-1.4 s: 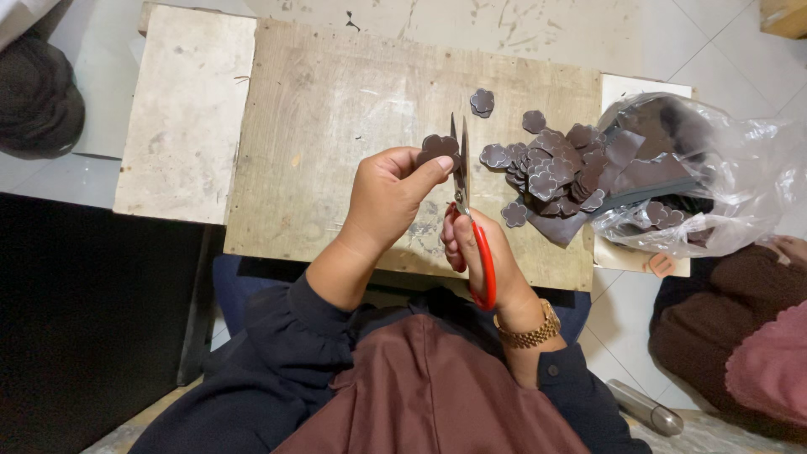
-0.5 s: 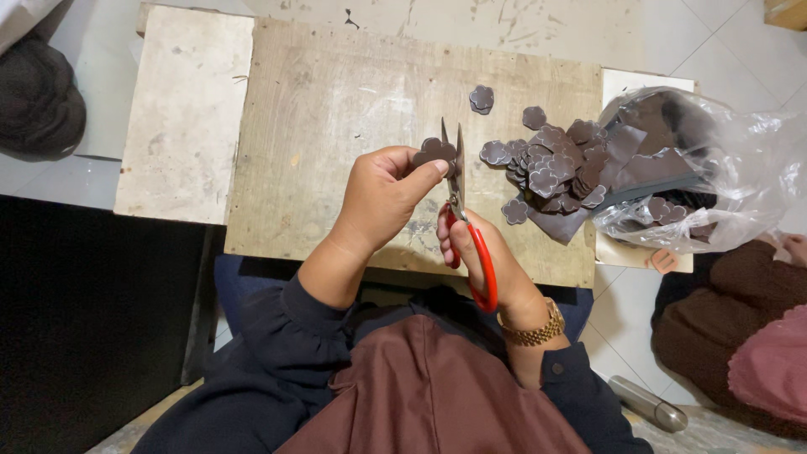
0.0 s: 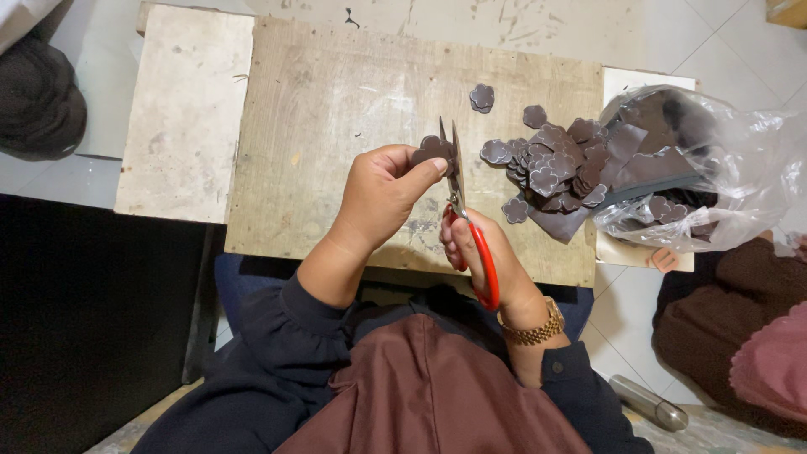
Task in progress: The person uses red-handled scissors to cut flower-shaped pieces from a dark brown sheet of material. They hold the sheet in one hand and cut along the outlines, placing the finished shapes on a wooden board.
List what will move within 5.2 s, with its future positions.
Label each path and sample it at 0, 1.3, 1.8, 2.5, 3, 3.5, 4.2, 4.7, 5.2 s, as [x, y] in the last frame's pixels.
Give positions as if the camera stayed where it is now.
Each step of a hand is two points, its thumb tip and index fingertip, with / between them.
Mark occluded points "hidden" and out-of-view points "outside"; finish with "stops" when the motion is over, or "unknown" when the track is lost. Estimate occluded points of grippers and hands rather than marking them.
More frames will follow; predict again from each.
dark brown flower-shaped piece: [434, 154] [433, 151] [436, 153] [433, 151] [439, 159] [440, 166] [450, 171] [452, 177] [446, 174]
left hand: [440, 162]/[439, 175] [434, 160]/[437, 171] [437, 163]/[436, 174] [436, 161]/[437, 168] [440, 169]/[440, 162] [444, 170]/[447, 163] [450, 173]/[452, 174] [452, 182]/[448, 184] [447, 179]/[445, 179]
right hand: [458, 221]/[447, 243] [457, 223]/[440, 236] [457, 227]/[436, 236] [449, 223]/[437, 230] [452, 226]/[435, 224] [463, 231]/[439, 228] stops

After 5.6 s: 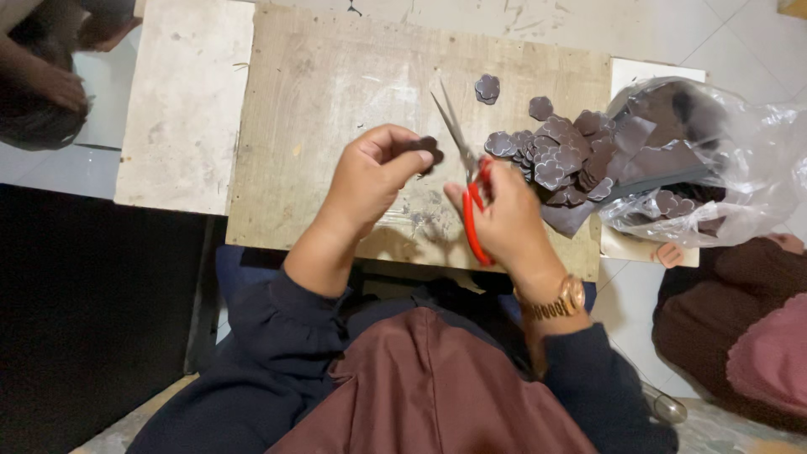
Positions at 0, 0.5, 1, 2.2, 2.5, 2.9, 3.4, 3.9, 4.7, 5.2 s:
red-handled scissors: [473, 179] [472, 116] [452, 119] [448, 195] [451, 193] [451, 192] [452, 194] [453, 197] [449, 207] [450, 208]
dark brown flower-shaped piece: [426, 154] [407, 129] [394, 115] [416, 128] [423, 130] [424, 133] [426, 135] [422, 137] [424, 145] [425, 145]
left hand: [426, 154]/[428, 145] [409, 134]/[412, 125] [403, 122]/[400, 116] [418, 135]/[417, 127] [428, 138]/[422, 134] [428, 140]/[421, 140] [429, 142]/[422, 142] [428, 143]/[421, 141] [429, 154]/[426, 140] [432, 153]/[429, 141]
right hand: [447, 190]/[478, 184] [442, 144]/[494, 110] [457, 140]/[474, 116] [445, 212]/[421, 196] [452, 209]/[424, 196] [453, 205]/[424, 212] [454, 203]/[429, 219] [452, 208]/[433, 222] [455, 222]/[424, 217] [455, 222]/[425, 223]

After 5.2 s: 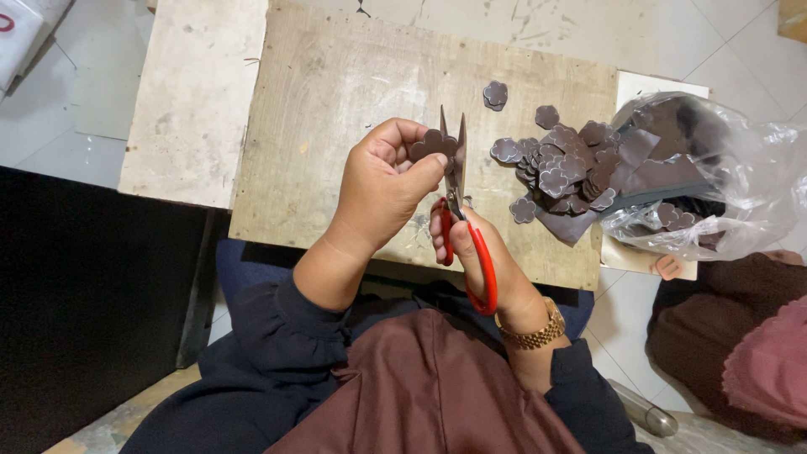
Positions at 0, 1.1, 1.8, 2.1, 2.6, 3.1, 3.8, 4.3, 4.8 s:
dark brown flower-shaped piece: [434, 148] [436, 141] [438, 142] [441, 150] [441, 151] [442, 154] [451, 160] [454, 167] [452, 174]
left hand: [440, 156]/[438, 143] [436, 153]/[422, 124] [437, 152]/[413, 124] [440, 161]/[418, 129] [437, 160]/[415, 134] [441, 167]/[424, 140] [449, 165]/[443, 162] [452, 170]/[450, 164] [450, 164]/[450, 165]

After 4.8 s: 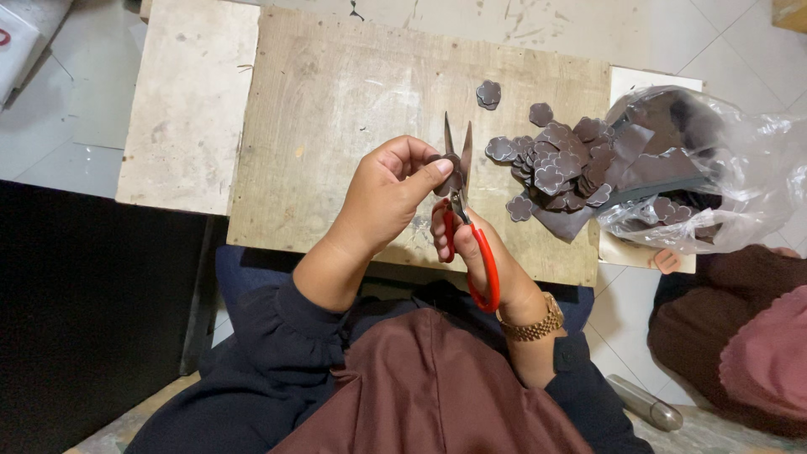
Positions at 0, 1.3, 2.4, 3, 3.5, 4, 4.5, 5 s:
dark brown flower-shaped piece: [446, 174] [451, 172] [430, 166] [418, 157] [427, 159] stops
left hand: [444, 165]/[444, 166] [447, 165]/[445, 163] [432, 158]/[430, 153] [430, 162]/[424, 147] [437, 163]/[429, 149] [439, 165]/[430, 151] stops
right hand: [467, 230]/[429, 223] [463, 223]/[437, 226] [453, 225]/[435, 229] [447, 230]/[426, 231] [455, 227]/[429, 230] [455, 224]/[429, 233] [456, 223]/[434, 240] [452, 224]/[437, 243]

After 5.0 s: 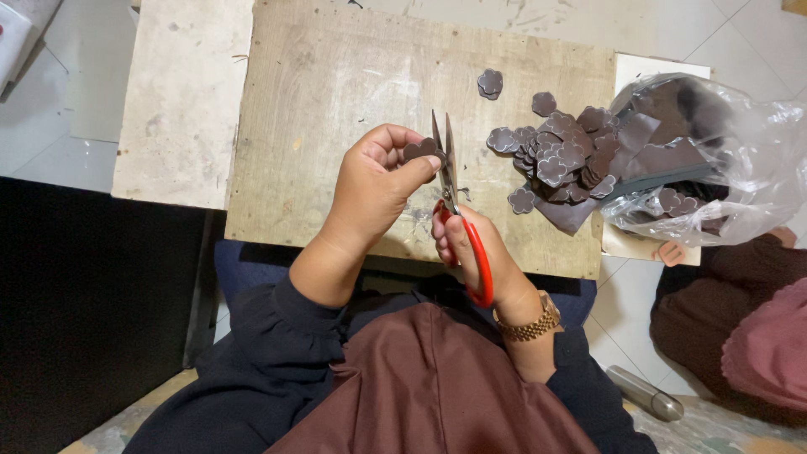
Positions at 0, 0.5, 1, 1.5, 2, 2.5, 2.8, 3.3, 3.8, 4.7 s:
left hand: [432, 160]/[426, 147] [431, 159]/[425, 146] [427, 158]/[422, 143] [425, 155]/[417, 138] [430, 159]/[410, 130] [431, 157]/[409, 131] [428, 159]/[405, 133] [432, 160]/[439, 164] [432, 169]/[432, 180] [425, 164]/[434, 174]

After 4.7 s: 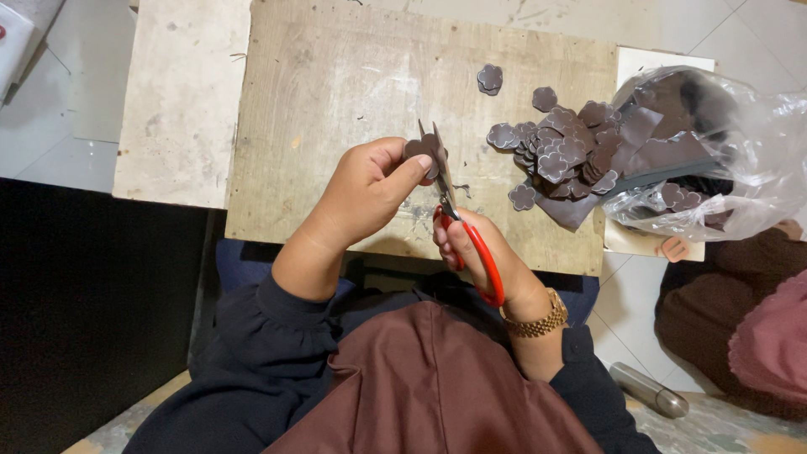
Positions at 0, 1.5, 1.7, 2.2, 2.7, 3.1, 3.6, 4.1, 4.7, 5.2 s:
dark brown flower-shaped piece: [425, 154] [432, 157] [433, 159] [434, 160] [436, 167] [437, 170] [433, 169] [432, 165] [445, 177] [446, 174]
left hand: [423, 161]/[432, 172] [433, 163]/[432, 160] [434, 165]/[433, 159] [435, 167]/[434, 159] [441, 170]/[439, 170] [439, 170]/[437, 167] [435, 168]/[436, 165] [436, 167]/[435, 163] [441, 175]/[443, 175] [443, 172]/[439, 173]
right hand: [455, 224]/[441, 244] [455, 233]/[427, 231] [457, 235]/[427, 236] [457, 233]/[425, 226] [459, 237]/[423, 225] [459, 233]/[425, 226] [457, 234]/[429, 234] [457, 229]/[432, 232] [462, 229]/[426, 221] [458, 220]/[434, 223]

